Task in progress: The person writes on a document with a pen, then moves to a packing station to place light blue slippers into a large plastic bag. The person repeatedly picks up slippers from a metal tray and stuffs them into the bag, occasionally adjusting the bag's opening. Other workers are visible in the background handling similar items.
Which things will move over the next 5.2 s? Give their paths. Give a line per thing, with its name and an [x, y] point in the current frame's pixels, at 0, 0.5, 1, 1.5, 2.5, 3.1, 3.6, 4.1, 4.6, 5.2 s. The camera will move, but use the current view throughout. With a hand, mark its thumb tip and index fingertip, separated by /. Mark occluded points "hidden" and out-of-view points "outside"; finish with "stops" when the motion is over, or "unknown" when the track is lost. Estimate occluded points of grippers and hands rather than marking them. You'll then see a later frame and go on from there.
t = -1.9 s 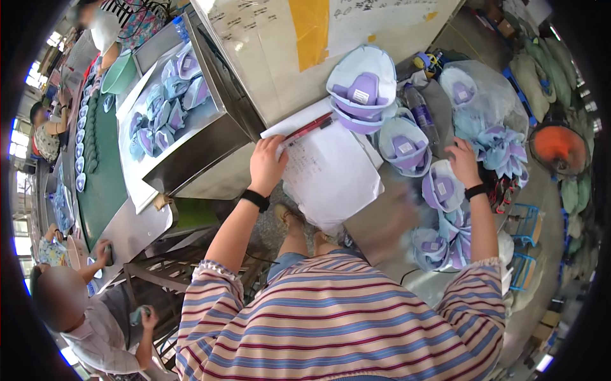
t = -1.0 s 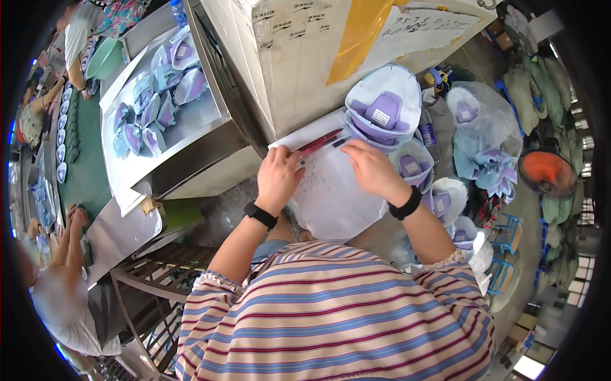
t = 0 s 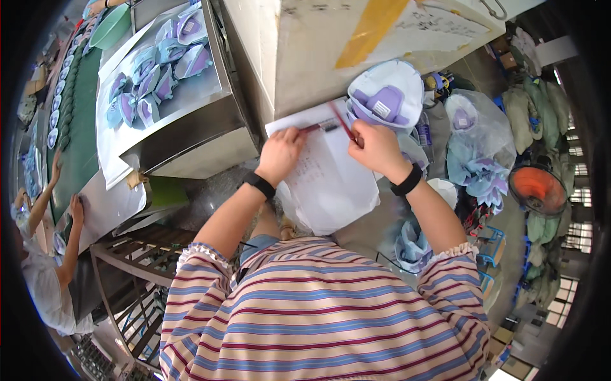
slim red pen: [344, 124] [367, 150] [363, 157] [316, 158] [310, 135] stops
gel pen with red cap: [315, 135] [315, 135] [315, 135] [306, 129] [328, 173] [403, 185] [341, 172] stops
left hand: [299, 145]/[302, 137] [295, 157]/[300, 147] [319, 204]/[321, 186] [293, 136]/[288, 134] [310, 182]/[305, 183] [308, 228]/[300, 225] [324, 214]/[313, 209] stops
right hand: [356, 141]/[358, 138] [352, 152]/[351, 154] [341, 162]/[338, 163] [334, 155]/[337, 152] [322, 170]/[319, 171] [373, 185]/[372, 192] [322, 177]/[325, 177] stops

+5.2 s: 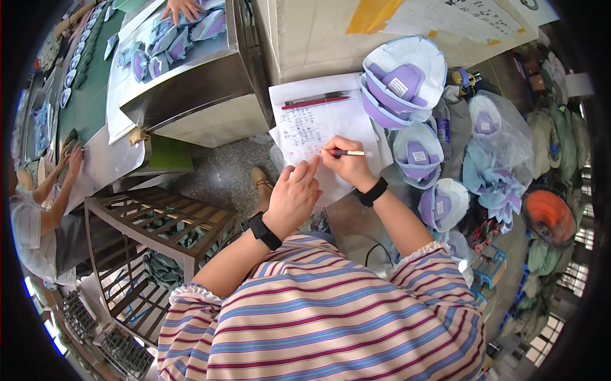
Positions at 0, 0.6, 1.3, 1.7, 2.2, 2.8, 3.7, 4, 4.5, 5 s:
gel pen with red cap: [346, 152] [353, 148] [340, 188] [337, 194] [315, 104] [307, 116] hidden hidden hidden hidden
blue and purple shoe upper: hidden hidden hidden hidden hidden [146, 74] [146, 74] [146, 74] [173, 78] [147, 33]
left hand: [319, 195]/[312, 185] [318, 194]/[311, 186] [307, 192]/[305, 183] [308, 200]/[304, 195] [304, 105]/[301, 100] [262, 242]/[262, 232] [207, 308]/[203, 303] [184, 275]/[181, 270] [169, 251]/[168, 248] [132, 247]/[128, 246]
right hand: [323, 152]/[330, 153] [328, 148]/[332, 151] [322, 186]/[325, 185] [309, 197]/[313, 194] [342, 178]/[336, 172] [293, 248]/[290, 242] [136, 250]/[119, 237] [167, 41]/[160, 29] [193, 75]/[166, 83] [158, 47]/[148, 44]

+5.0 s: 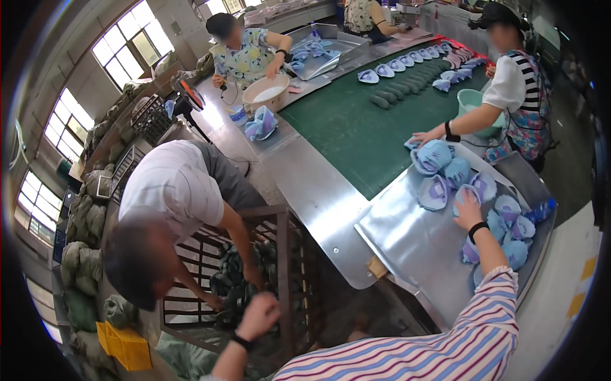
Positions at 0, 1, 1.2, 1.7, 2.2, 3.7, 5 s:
large bundle of blue and purple shoe uppers: [261, 124] [261, 124] [261, 124] [261, 124] [261, 124] [307, 106] hidden
left hand: [278, 313]/[276, 306] [335, 156]/[332, 147] [360, 151]/[356, 143] [353, 125]/[348, 117] [365, 152]/[358, 144] [310, 122]/[316, 110] unknown
right hand: [457, 219]/[457, 203] [424, 252]/[439, 231] [425, 256]/[445, 230] [420, 259]/[442, 236] [419, 260]/[441, 234] [424, 266]/[445, 243] unknown

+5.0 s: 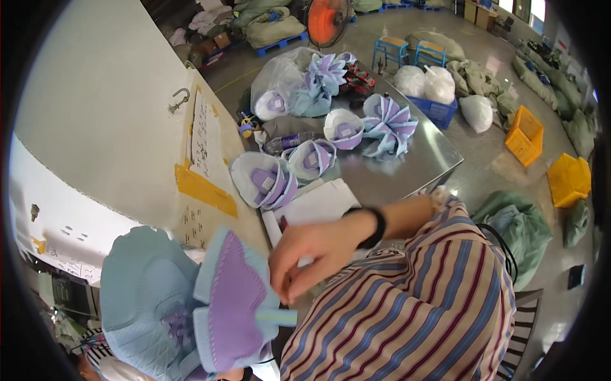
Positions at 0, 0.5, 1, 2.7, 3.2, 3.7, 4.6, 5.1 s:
large bundle of blue and purple shoe uppers: [191, 303] [261, 201] [290, 95] [295, 116] stops
small stack of blue and purple shoe uppers: [344, 129] [344, 129] [344, 129] [355, 140] [351, 153] [355, 158] [349, 165] [305, 152]
nested stack of blue and purple shoe uppers: [311, 159] [311, 159] [311, 159] [303, 171] [319, 157] stops
blue and purple shoe upper: hidden hidden hidden [278, 182] [281, 167] [283, 188] [274, 146] [274, 146]
left hand: [230, 301]/[168, 322] [278, 220]/[199, 225] [298, 110]/[289, 82] [335, 180]/[325, 167] [282, 148]/[270, 135] [276, 177]/[271, 170] [279, 169]/[269, 166] [309, 146]/[304, 140]
right hand: [303, 294]/[286, 297] [496, 6]/[488, 15] [412, 147]/[403, 141] [367, 127]/[365, 129] [362, 137]/[362, 138] [365, 140]/[366, 142] [362, 146]/[363, 148] [320, 135]/[317, 138]

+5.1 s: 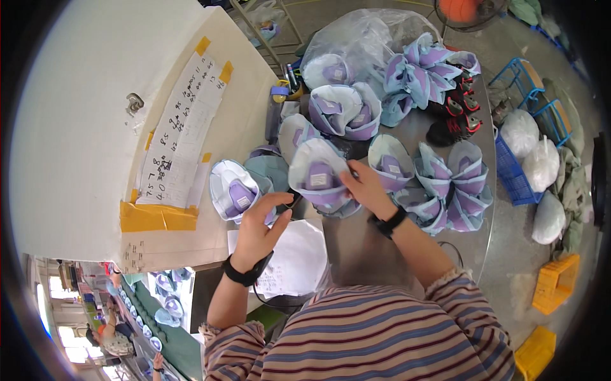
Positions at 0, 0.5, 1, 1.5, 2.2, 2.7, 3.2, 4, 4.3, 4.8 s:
small stack of blue and purple shoe uppers: [320, 173] [300, 180] [300, 180] [300, 180] [300, 180] hidden hidden hidden hidden hidden
left hand: [289, 215]/[289, 201] [317, 288]/[322, 274] [283, 329]/[280, 320] [274, 345]/[272, 340] outside outside outside outside outside outside
right hand: [341, 175]/[340, 169] [423, 238]/[433, 213] [432, 224]/[434, 208] [381, 280]/[369, 242] [380, 262]/[359, 227] [370, 241]/[360, 219] [347, 322]/[330, 309] [295, 338]/[316, 339] [299, 347]/[319, 344] [287, 349]/[285, 342]

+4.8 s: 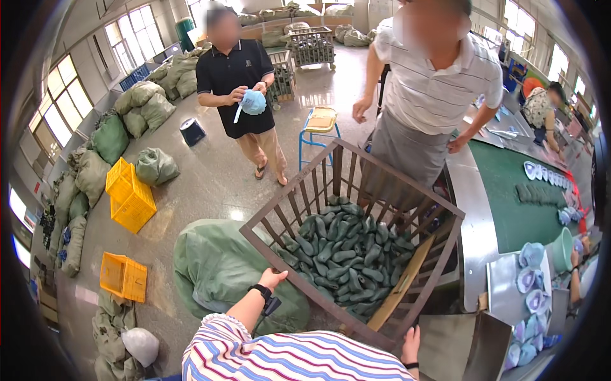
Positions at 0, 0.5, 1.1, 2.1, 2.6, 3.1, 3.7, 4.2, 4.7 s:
left hand: [287, 273]/[284, 272] [290, 276]/[283, 272] [301, 278]/[291, 274] [308, 273]/[295, 270] [283, 340]/[276, 337] [268, 342]/[262, 340] [223, 294]/[211, 299] [236, 264]/[235, 261] [234, 293]/[232, 300]
right hand: [410, 330]/[413, 326] [414, 310]/[432, 302] [427, 297]/[445, 289] [413, 290]/[419, 286] [348, 310]/[340, 304] [332, 330]/[324, 322] [276, 336]/[274, 328] [258, 257]/[260, 255] [273, 303]/[272, 295]

